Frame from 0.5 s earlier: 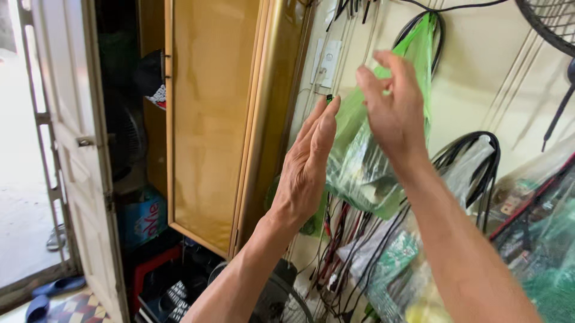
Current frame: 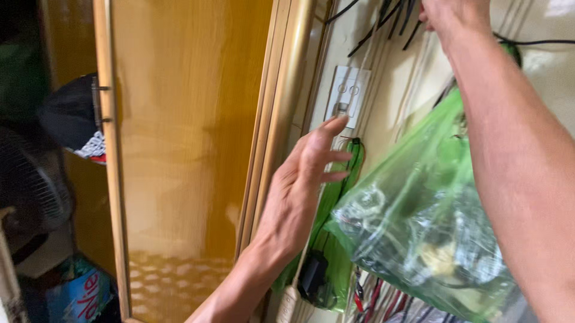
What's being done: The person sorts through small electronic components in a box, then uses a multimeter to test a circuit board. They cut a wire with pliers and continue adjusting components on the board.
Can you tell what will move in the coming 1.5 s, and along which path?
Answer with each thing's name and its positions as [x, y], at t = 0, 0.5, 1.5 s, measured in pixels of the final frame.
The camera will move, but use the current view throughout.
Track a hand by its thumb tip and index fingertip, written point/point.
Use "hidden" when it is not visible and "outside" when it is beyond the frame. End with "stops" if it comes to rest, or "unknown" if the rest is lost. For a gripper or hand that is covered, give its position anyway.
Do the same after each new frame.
left hand: [316, 141]/[340, 123] [280, 68]/[316, 85] unknown

